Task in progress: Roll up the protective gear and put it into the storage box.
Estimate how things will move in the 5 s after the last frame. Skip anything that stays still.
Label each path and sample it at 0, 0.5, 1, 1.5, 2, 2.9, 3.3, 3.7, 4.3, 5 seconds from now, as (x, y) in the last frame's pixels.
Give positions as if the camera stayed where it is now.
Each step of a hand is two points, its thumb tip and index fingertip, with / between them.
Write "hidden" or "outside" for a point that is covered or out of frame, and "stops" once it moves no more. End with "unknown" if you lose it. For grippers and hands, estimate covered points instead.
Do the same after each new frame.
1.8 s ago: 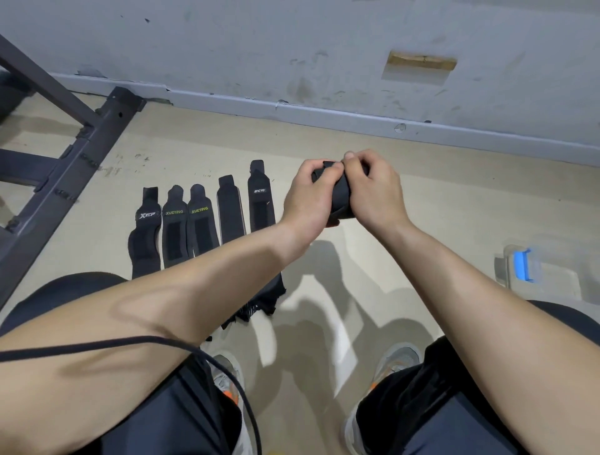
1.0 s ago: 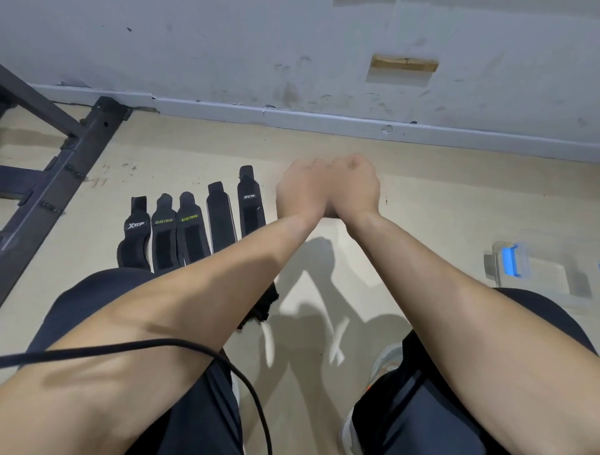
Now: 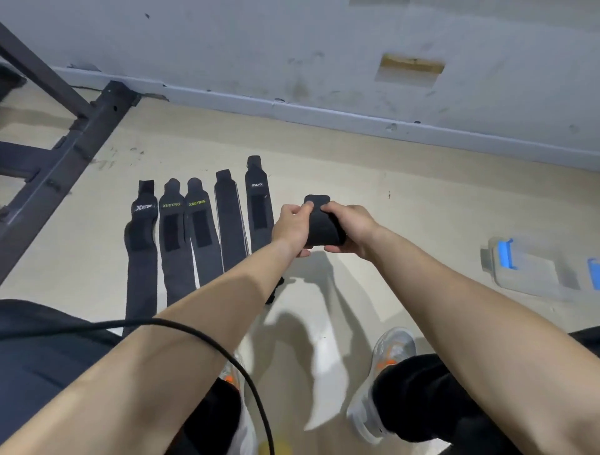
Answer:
black rolled wrist wrap: (322, 223) (324, 237) (321, 233) (317, 229) stops
black wrist wrap with small white logo: (261, 223) (261, 223) (261, 223) (261, 223) (261, 223) (268, 221) (277, 216) (330, 172) (424, 122) (399, 127)
left hand: (308, 201)/(304, 212) (310, 240)/(317, 229) (308, 228)/(313, 225) (286, 246)/(293, 246) (260, 269)/(251, 260) (262, 222)/(261, 221) (260, 156)/(265, 150) (305, 78)/(348, 28) (429, 60)/(435, 52) (401, 74)/(405, 58)
right hand: (321, 210)/(322, 220) (321, 230)/(326, 237) (331, 224)/(331, 237) (327, 256)/(324, 260) (284, 262)/(286, 257) (278, 218)/(284, 216) (280, 150)/(281, 159) (375, 91)/(373, 84) (459, 61)/(442, 72) (422, 68)/(416, 58)

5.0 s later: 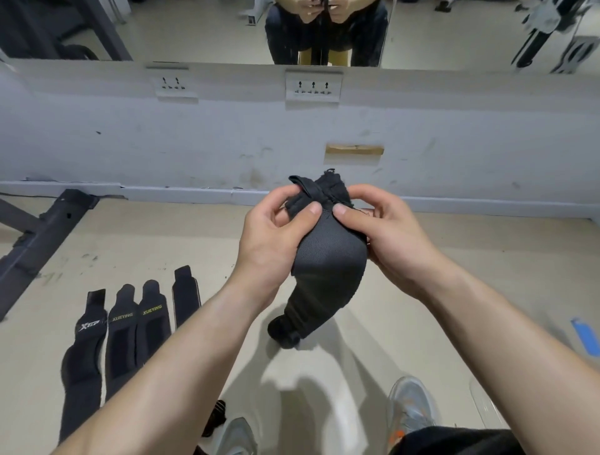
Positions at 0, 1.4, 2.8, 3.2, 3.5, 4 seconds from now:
black wrist wrap with small white logo: (328, 253) (328, 269) (326, 281) stops
left hand: (315, 209)/(316, 193) (319, 238)/(319, 231) (323, 242)/(314, 223) (318, 257)/(319, 231) (311, 243)/(323, 224) (310, 251)/(309, 233)
right hand: (333, 207)/(325, 196) (325, 232)/(328, 226) (334, 234)/(329, 220) (344, 252)/(337, 231) (340, 240)/(341, 232) (327, 245)/(327, 250)

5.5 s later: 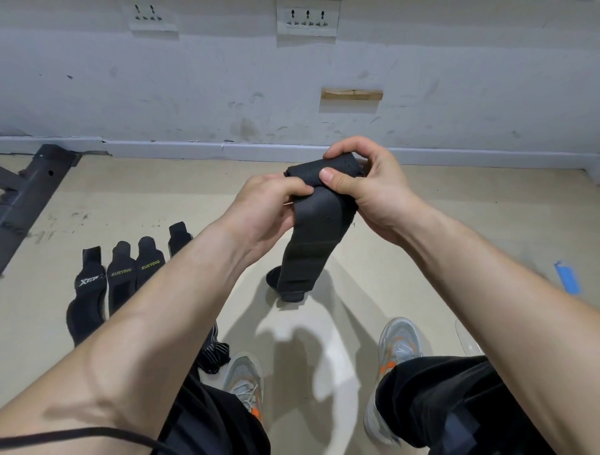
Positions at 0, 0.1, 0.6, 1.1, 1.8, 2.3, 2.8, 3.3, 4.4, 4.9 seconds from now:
left hand: (310, 191)/(321, 185) (312, 173)/(325, 180) (306, 183)/(301, 169) (313, 177)/(312, 154) (306, 175)/(300, 163) (313, 163)/(327, 175) (309, 172)/(306, 165) (319, 166)/(325, 168) (315, 186)/(320, 184) (303, 178)/(304, 172)
right hand: (320, 176)/(328, 158) (323, 175)/(330, 158) (327, 154)/(315, 173) (325, 162)/(327, 154) (320, 153)/(317, 166) (327, 165)/(329, 161) (331, 149)/(308, 172) (327, 162)/(325, 157) (323, 173)/(326, 160) (315, 173)/(314, 167)

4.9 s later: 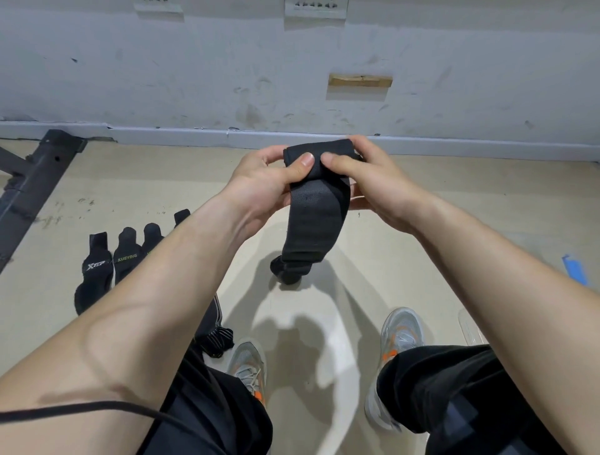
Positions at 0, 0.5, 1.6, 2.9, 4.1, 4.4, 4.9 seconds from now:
black wrist wrap with small white logo: (318, 195) (324, 195) (324, 189) (323, 191) (302, 176) (305, 176) (313, 169)
left hand: (310, 161)/(311, 156) (318, 165)/(316, 153) (320, 142)/(321, 158) (319, 163)/(311, 154) (289, 136)/(291, 144) (301, 148)/(280, 127) (311, 160)/(293, 131)
right hand: (323, 156)/(322, 151) (331, 149)/(330, 148) (328, 150)/(332, 146) (329, 146)/(319, 155) (312, 185)/(311, 193) (309, 183)/(304, 188) (334, 175)/(321, 174)

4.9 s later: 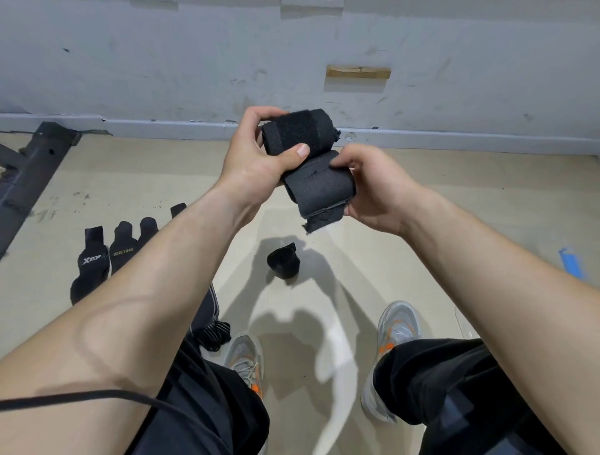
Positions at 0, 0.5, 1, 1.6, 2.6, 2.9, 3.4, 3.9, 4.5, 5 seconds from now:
black wrist wrap with small white logo: (308, 159) (323, 182) (317, 177) (283, 152) (305, 171) (307, 174) (314, 177) (316, 179) (303, 177) (326, 183)
left hand: (306, 151)/(288, 121) (325, 182)/(313, 141) (315, 152)/(319, 158) (276, 130)/(268, 134) (306, 171)/(287, 149) (306, 176)/(302, 142) (309, 159)/(317, 147) (311, 163)/(321, 153) (288, 156)/(311, 155) (336, 174)/(333, 164)
right hand: (329, 165)/(316, 166) (321, 135)/(303, 163) (316, 140)/(300, 160) (311, 166)/(305, 186) (313, 156)/(331, 174) (315, 157)/(319, 171) (323, 155)/(320, 161) (325, 165)/(328, 163) (311, 165)/(321, 159) (322, 151)/(343, 159)

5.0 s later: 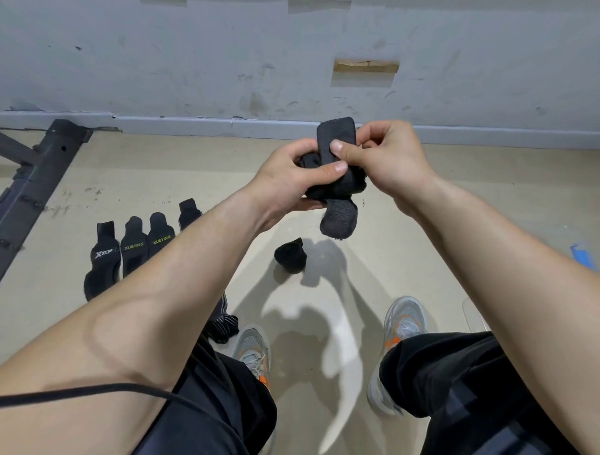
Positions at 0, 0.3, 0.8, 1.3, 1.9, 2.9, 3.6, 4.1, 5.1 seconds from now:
black wrist wrap with small white logo: (334, 175) (341, 181) (300, 149) (316, 160) (327, 155) hidden (325, 251) (324, 253) (320, 255)
left hand: (344, 167)/(341, 156) (345, 171)/(329, 149) (286, 127)/(291, 126) (314, 137)/(312, 141) (317, 139)/(329, 144) (314, 168)/(316, 189) (301, 247)/(306, 253) (315, 265)/(323, 258) (200, 318)/(198, 321)
right hand: (330, 144)/(351, 152) (336, 140)/(361, 150) (352, 182)/(321, 145) (335, 153)/(327, 154) (326, 135)/(349, 122) (327, 170)/(324, 185) (322, 246)/(334, 246) (323, 244)/(332, 255) (229, 302)/(230, 297)

